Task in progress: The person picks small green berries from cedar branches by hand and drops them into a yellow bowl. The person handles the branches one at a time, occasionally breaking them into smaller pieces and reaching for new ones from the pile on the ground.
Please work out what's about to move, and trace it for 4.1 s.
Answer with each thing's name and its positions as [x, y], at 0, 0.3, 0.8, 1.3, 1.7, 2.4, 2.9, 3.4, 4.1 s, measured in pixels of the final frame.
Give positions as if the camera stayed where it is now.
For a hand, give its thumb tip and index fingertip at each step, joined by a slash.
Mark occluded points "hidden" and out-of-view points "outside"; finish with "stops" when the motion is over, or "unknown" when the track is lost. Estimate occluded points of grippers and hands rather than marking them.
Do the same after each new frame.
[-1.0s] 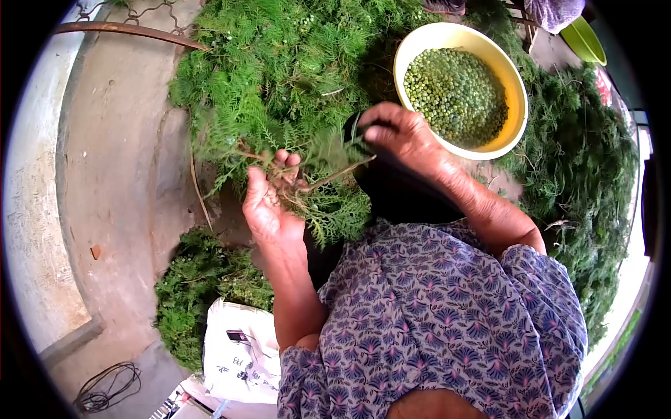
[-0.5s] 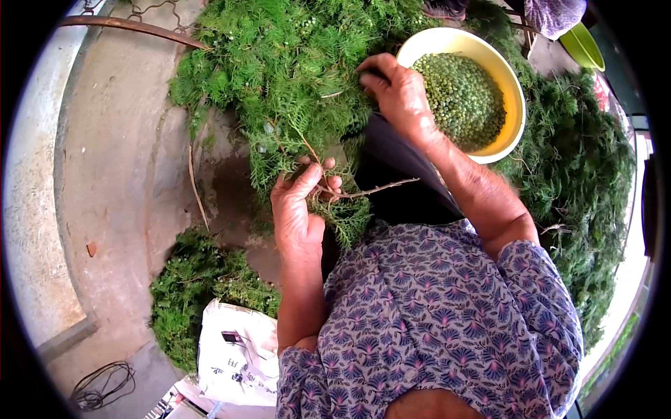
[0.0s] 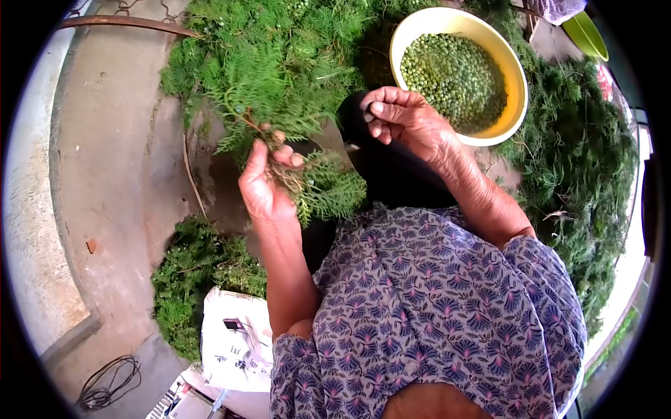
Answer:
green cedar branch with berries: [281, 147] [277, 145] [274, 151] [273, 155] [271, 156] [265, 154] [256, 155] [234, 173] [236, 178]
left hand: [253, 142]/[264, 130] [246, 137]/[253, 121] [228, 139]/[251, 135] [235, 143]/[255, 143] [237, 147]/[257, 127] [226, 151]/[241, 138] [219, 155]/[228, 142] [186, 176]/[193, 163] [185, 185]/[190, 175]
right hand: [375, 105]/[367, 108] [343, 141]/[336, 140] [311, 184]/[306, 168] [315, 179]/[316, 167] [313, 178]/[311, 166] [344, 122]/[337, 118] [326, 190]/[325, 182] [339, 159]/[339, 158] [326, 154]/[328, 163]

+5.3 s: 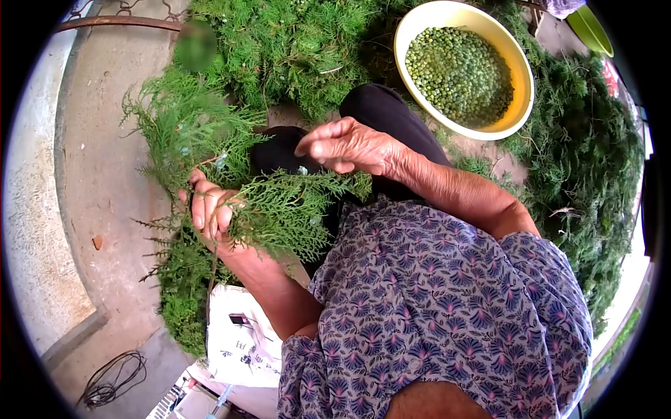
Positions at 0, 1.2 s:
right hand: [314, 150]/[304, 154] [308, 179]/[302, 181]

